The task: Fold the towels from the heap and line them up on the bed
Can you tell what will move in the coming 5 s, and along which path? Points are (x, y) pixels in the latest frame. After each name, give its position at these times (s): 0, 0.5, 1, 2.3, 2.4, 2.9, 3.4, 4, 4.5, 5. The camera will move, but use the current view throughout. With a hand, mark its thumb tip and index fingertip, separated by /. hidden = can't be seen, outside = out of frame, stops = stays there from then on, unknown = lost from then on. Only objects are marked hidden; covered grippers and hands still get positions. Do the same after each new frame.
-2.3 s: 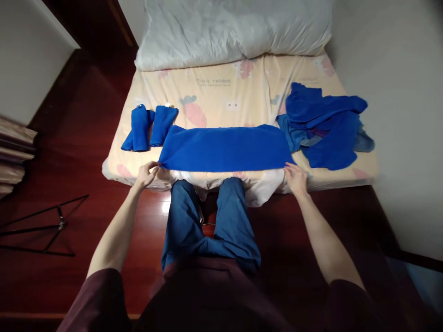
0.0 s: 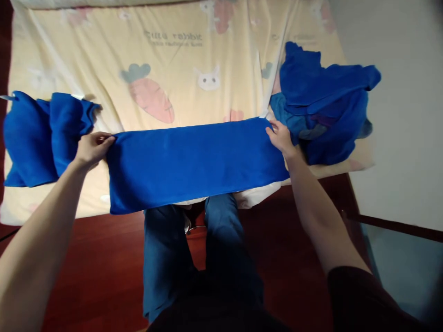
blue towel with white tag: (199, 164) (195, 160) (197, 160) (195, 147) (195, 147) (194, 148) (193, 145) (194, 149) (194, 153) (194, 153)
left hand: (114, 139)/(113, 136) (100, 131)/(98, 129) (103, 133)/(103, 130) (128, 121)/(114, 105) (155, 132)/(148, 115) (138, 127)/(119, 118) (159, 131)/(142, 116) (146, 178)/(126, 166) (128, 200)/(102, 195) unknown
right hand: (265, 126)/(266, 121) (261, 123)/(261, 124) (258, 126)/(256, 129) (254, 111)/(261, 98) (227, 119)/(231, 104) (246, 120)/(257, 112) (223, 121)/(229, 105) (247, 164)/(254, 150) (269, 170)/(281, 163) (260, 197)/(270, 187)

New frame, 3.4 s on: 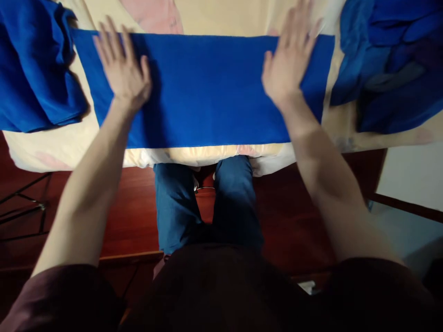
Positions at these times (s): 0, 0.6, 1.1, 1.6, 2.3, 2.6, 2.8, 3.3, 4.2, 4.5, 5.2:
blue towel with white tag: (206, 90) (207, 96) (207, 103) stops
left hand: (159, 61)/(132, 31) (148, 132)/(122, 114) (130, 156)/(102, 148) unknown
right hand: (258, 42)/(273, 10) (274, 122)/(288, 103) (299, 133)/(317, 126) (281, 165)/(295, 155) (219, 200)/(237, 181) (218, 201)/(235, 182) (213, 201)/(227, 180) (198, 183)/(197, 168) (213, 142)/(200, 134) (212, 144)/(201, 135) (212, 143)/(208, 137)

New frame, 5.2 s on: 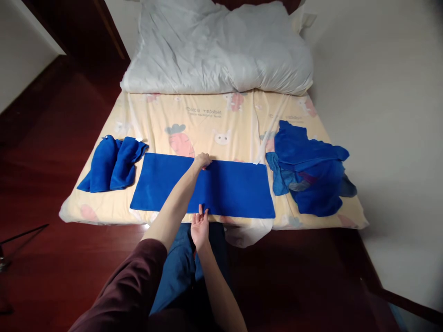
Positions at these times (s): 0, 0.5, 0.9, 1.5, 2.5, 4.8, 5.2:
blue towel with white tag: (204, 186) (204, 187) (206, 187) (214, 201) (183, 281) (197, 191) (198, 192)
right hand: (206, 211)/(203, 206) (206, 211)/(203, 207) (210, 213)/(205, 211) (341, 218)/(299, 223) (300, 243)/(299, 244) (217, 172)/(225, 179) (221, 160)/(223, 164)

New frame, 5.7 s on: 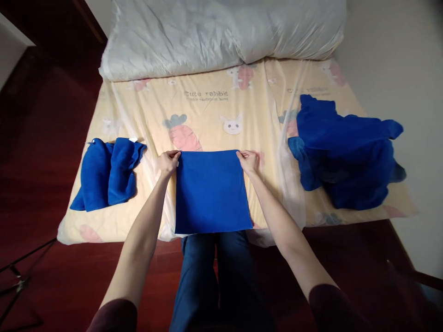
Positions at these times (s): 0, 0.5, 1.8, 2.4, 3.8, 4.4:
blue towel with white tag: (212, 191) (212, 190) (211, 179) (213, 183) (212, 193) (212, 190)
left hand: (180, 152)/(179, 152) (183, 155)/(179, 153) (209, 162)/(203, 148) (207, 194)/(204, 179) (177, 249)/(179, 239) (180, 227)/(189, 215)
right hand: (236, 150)/(237, 154) (232, 151)/(235, 150) (213, 161)/(216, 148) (215, 190)/(218, 176) (251, 245)/(245, 238) (246, 222)/(239, 210)

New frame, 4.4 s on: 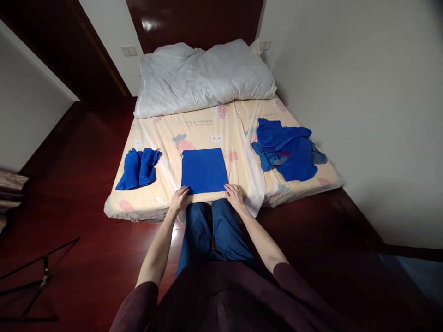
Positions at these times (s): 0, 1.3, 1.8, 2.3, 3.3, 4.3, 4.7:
left hand: (185, 197)/(191, 190) (185, 196)/(187, 193) (185, 194)/(186, 194) (185, 196)/(187, 195) (185, 191)/(185, 193) (185, 191)/(180, 189) (196, 197)/(195, 187)
right hand: (227, 192)/(223, 186) (232, 193)/(226, 188) (234, 191)/(229, 187) (227, 193)/(224, 188) (228, 183)/(232, 189) (231, 183)/(233, 181) (225, 192)/(221, 185)

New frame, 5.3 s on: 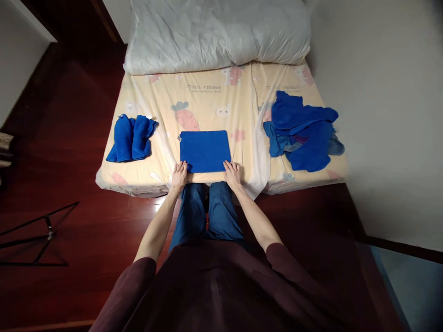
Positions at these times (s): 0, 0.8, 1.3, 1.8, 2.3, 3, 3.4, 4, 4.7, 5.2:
blue towel with white tag: (205, 152) (206, 158) (206, 157) (206, 157) (206, 157) (206, 157) (205, 155) (206, 161) stops
left hand: (186, 174)/(188, 163) (182, 173)/(184, 170) (183, 172)/(183, 171) (181, 168)/(180, 173) (181, 169)/(179, 170) (191, 176)/(192, 164) (185, 172)/(191, 163) (181, 174)/(180, 171) (180, 172)/(177, 173) (197, 181)/(197, 171)
right hand: (226, 171)/(222, 162) (228, 176)/(228, 170) (231, 173)/(229, 170) (232, 166)/(232, 171) (234, 165)/(234, 168) (226, 173)/(223, 164) (228, 170)/(223, 161) (228, 171)/(230, 170) (230, 166)/(232, 173) (220, 177)/(218, 168)

